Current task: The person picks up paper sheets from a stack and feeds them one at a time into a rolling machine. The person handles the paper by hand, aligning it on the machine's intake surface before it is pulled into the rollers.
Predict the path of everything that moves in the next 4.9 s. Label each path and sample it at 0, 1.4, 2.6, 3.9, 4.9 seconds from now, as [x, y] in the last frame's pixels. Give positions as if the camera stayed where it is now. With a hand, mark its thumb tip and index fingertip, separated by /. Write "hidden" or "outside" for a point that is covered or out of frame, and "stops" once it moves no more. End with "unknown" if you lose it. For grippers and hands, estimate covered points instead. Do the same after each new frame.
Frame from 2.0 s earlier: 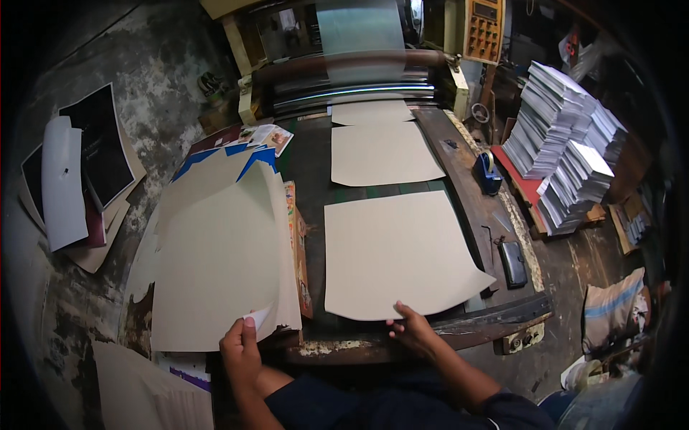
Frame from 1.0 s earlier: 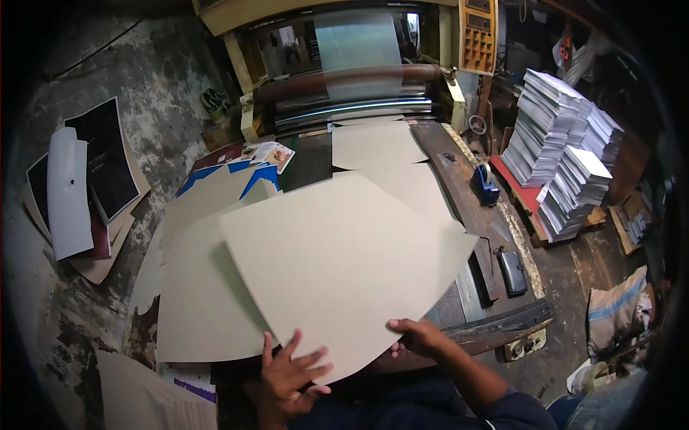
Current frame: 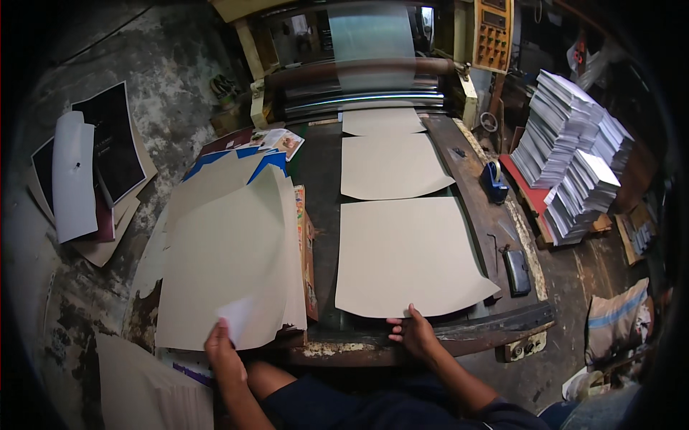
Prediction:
beige paper sheet: [407, 256] [373, 121] stops
beige paper sheet: [221, 263] [411, 306] [379, 127] stops
beige paper sheet: hidden [222, 270] [382, 287] [420, 263] [383, 159]
beige paper sheet: hidden hidden [229, 265] [203, 279] [423, 322]
left hand: [218, 324]/[231, 320] [259, 324]/[262, 321] [313, 363]/[303, 345] [238, 311]/[250, 312] [164, 273]/[161, 281]
right hand: [412, 305]/[396, 312] [415, 364]/[403, 372] [418, 339]/[410, 343] [445, 325]/[429, 329] [427, 376]/[415, 384]

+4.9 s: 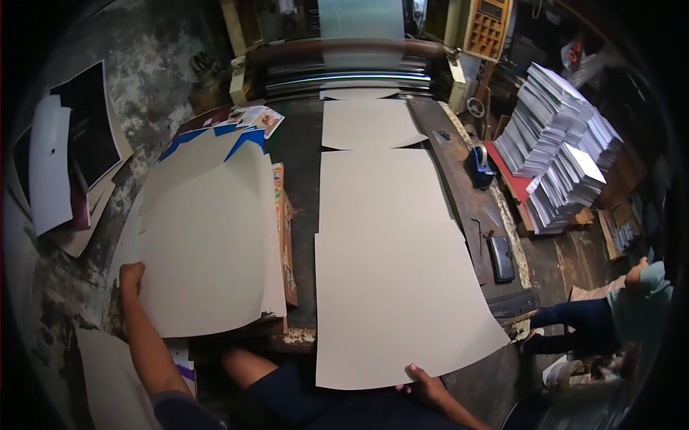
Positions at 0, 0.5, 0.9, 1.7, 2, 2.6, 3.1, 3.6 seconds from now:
beige paper sheet: [404, 306] [401, 301] [392, 261] [386, 199] stops
stack of beige paper sheets: [205, 247] [202, 255] [203, 256] [211, 274] [211, 280] [214, 282] [203, 276] [198, 257]
left hand: [138, 260]/[135, 269] [139, 276]/[133, 284] [136, 284]/[126, 289] [122, 261]/[127, 268] [129, 246]/[137, 251] [126, 273]/[132, 287] [87, 279]/[100, 266] [236, 309]/[216, 275]
right hand: [411, 362]/[399, 371] [413, 353]/[397, 363] [413, 317]/[402, 323] [188, 232]/[183, 225] [188, 234]/[184, 229] [187, 235]/[180, 230] [173, 225]/[166, 211] [221, 214]/[215, 206]

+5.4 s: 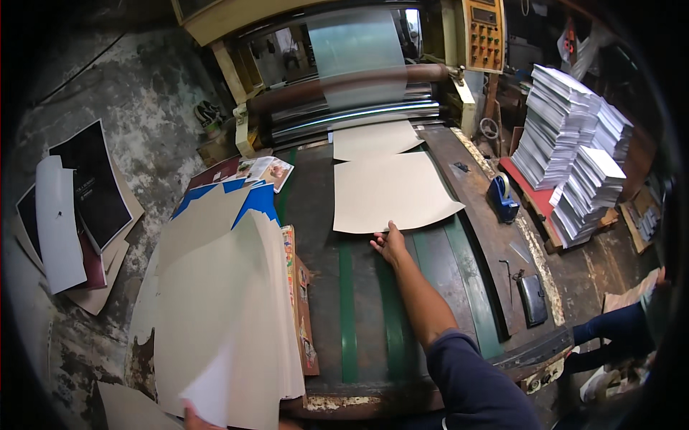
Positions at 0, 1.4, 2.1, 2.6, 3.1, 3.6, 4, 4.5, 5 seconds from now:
beige paper sheet: [390, 193] [369, 164] [369, 164] [369, 164] [369, 164] hidden hidden hidden hidden
beige paper sheet: [210, 317] [400, 228] [361, 205] stops
beige paper sheet: hidden [204, 353] [363, 386] [412, 314] [368, 234] stops
beige paper sheet: hidden hidden [207, 335] [212, 337] [251, 340] [400, 363] [415, 337] [409, 297] [399, 213]
beige paper sheet: hidden hidden hidden hidden hidden [213, 332] [215, 333] [202, 327] [378, 346]
left hand: [192, 406]/[197, 394] [265, 414]/[260, 398] [290, 409]/[267, 384] [266, 405]/[260, 392] [285, 426]/[289, 416] [277, 400]/[261, 379] [261, 394]/[257, 386] [213, 387]/[231, 387] [311, 425]/[293, 399]
right hand: [390, 221]/[382, 226] [396, 259]/[387, 265] [400, 380]/[393, 380] [404, 334]/[392, 342] [402, 318]/[384, 319] [413, 410]/[407, 409] [415, 384]/[408, 392] [419, 344]/[407, 349] [429, 382]/[421, 388]

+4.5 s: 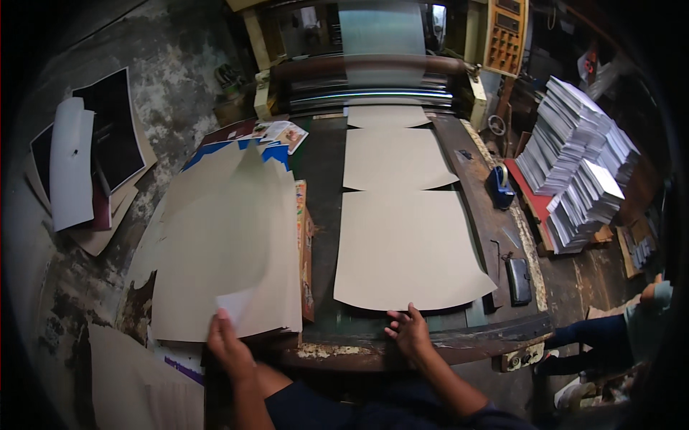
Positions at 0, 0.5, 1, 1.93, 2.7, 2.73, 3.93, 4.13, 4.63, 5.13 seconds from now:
beige paper sheet: [409, 247] [412, 155] [412, 155] [412, 155] [412, 155] [412, 155] [412, 155] [412, 155] [412, 155] hidden
beige paper sheet: [215, 253] [377, 286] [410, 326] [414, 164] stops
beige paper sheet: hidden [218, 264] [227, 265] [248, 260] [415, 330] [422, 326] [432, 266] [448, 257] [419, 199] [419, 199]
beige paper sheet: hidden hidden hidden hidden [236, 262] [236, 262] [239, 258] [240, 251] [286, 252] [394, 306]
left hand: [215, 315]/[232, 318] [308, 356]/[294, 328] [265, 318]/[264, 312] [273, 334]/[279, 329] [278, 325]/[269, 304] [274, 324]/[266, 305] [262, 313]/[262, 304] [255, 311]/[256, 306] [283, 342]/[288, 340] [293, 339]/[278, 308]
right hand: [411, 304]/[399, 309] [418, 336]/[410, 344] [415, 386]/[402, 393] [429, 326]/[417, 324] [419, 380]/[408, 388] [417, 382]/[404, 390] [422, 303]/[406, 308] [419, 296]/[406, 299] [422, 304]/[407, 295] [411, 360]/[403, 367]

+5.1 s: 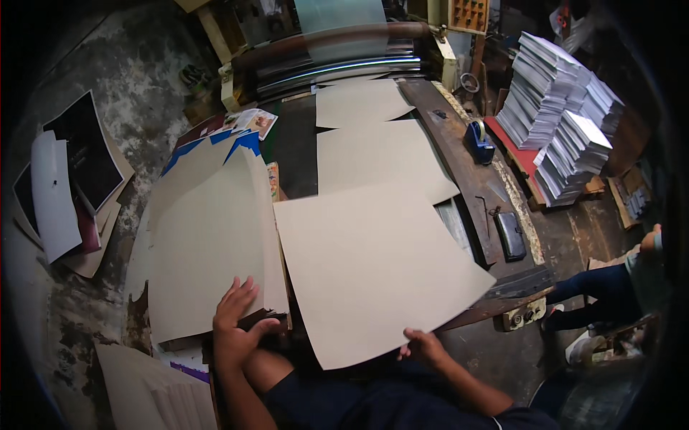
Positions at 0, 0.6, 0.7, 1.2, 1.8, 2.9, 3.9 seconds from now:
beige paper sheet: [377, 274] [397, 253] [395, 243] [379, 151] stops
beige paper sheet: [209, 255] [202, 257] [202, 255] [188, 250] [384, 267] [390, 236] [366, 111]
beige paper sheet: hidden hidden hidden hidden [198, 256] [205, 238] [402, 298]
left hand: [278, 321]/[259, 292] [240, 295]/[244, 286] [239, 293]/[241, 284] [214, 301]/[225, 292] [288, 325]/[267, 299] [199, 299]/[205, 288] [262, 309]/[249, 292]
right hand: [406, 329]/[400, 337] [411, 309]/[397, 320] [411, 295]/[396, 305] [405, 270]/[401, 267] [413, 319]/[407, 326] [403, 297]/[398, 293] [414, 357]/[402, 364]

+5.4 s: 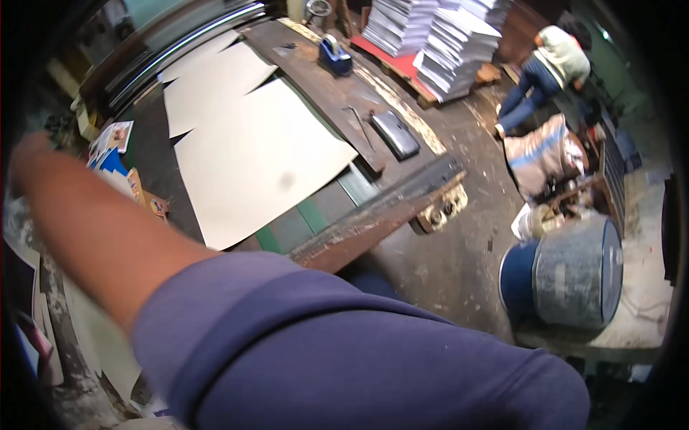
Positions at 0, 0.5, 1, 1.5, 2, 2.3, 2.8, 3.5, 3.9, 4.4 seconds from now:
beige paper sheet: [258, 161] [226, 130] [91, 86] stops
beige paper sheet: [108, 333] [87, 254] [84, 199] [253, 222] [215, 157] [212, 145] [88, 116] stops
beige paper sheet: hidden hidden hidden [92, 299] [94, 293] [81, 299] [228, 198] [267, 197] [251, 167] [226, 108]
beige paper sheet: hidden hidden hidden hidden hidden hidden [85, 305] [88, 301] [75, 303] [198, 219]
left hand: [139, 314]/[136, 308] [151, 331]/[150, 325] [202, 339]/[199, 327] [170, 325]/[149, 310] [146, 317]/[149, 314] [114, 346]/[126, 327] [200, 343]/[187, 320] [146, 319]/[149, 311] [119, 341]/[129, 325] [210, 357]/[206, 336]
right hand: [44, 178]/[54, 158] [231, 130]/[244, 118] [237, 204]/[224, 214] [312, 279]/[310, 289] [273, 206]/[268, 221] [267, 194]/[265, 200] [284, 244]/[282, 251] [307, 246]/[298, 263] [288, 222]/[281, 225] [288, 238]/[282, 248]

